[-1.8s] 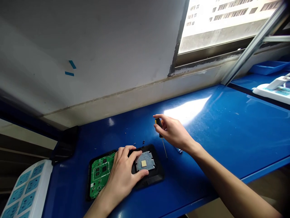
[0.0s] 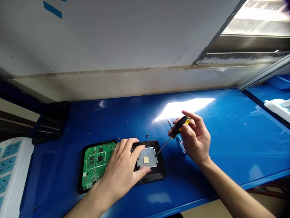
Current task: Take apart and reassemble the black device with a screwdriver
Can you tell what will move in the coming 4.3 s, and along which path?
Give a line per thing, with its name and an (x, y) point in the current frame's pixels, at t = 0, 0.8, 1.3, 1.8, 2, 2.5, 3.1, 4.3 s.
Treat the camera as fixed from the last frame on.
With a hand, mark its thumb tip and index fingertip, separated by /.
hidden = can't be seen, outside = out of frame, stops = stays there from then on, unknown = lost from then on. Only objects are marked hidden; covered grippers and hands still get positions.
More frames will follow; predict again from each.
black and yellow screwdriver: (175, 131) (175, 127) (174, 128) (173, 128) (176, 128) (176, 129) (176, 131) (178, 137)
left hand: (144, 165)/(145, 149) (144, 165)/(146, 145) (151, 175)/(151, 146) (156, 182)/(154, 149) (155, 180)/(153, 148) (158, 177)/(154, 149) (158, 176)/(154, 149) (155, 172)/(153, 149)
right hand: (183, 124)/(183, 113) (183, 119)/(182, 110) (182, 119)/(182, 111) (181, 119)/(181, 111) (184, 119)/(184, 110) (185, 122)/(186, 112) (185, 124)/(187, 114) (185, 135)/(196, 123)

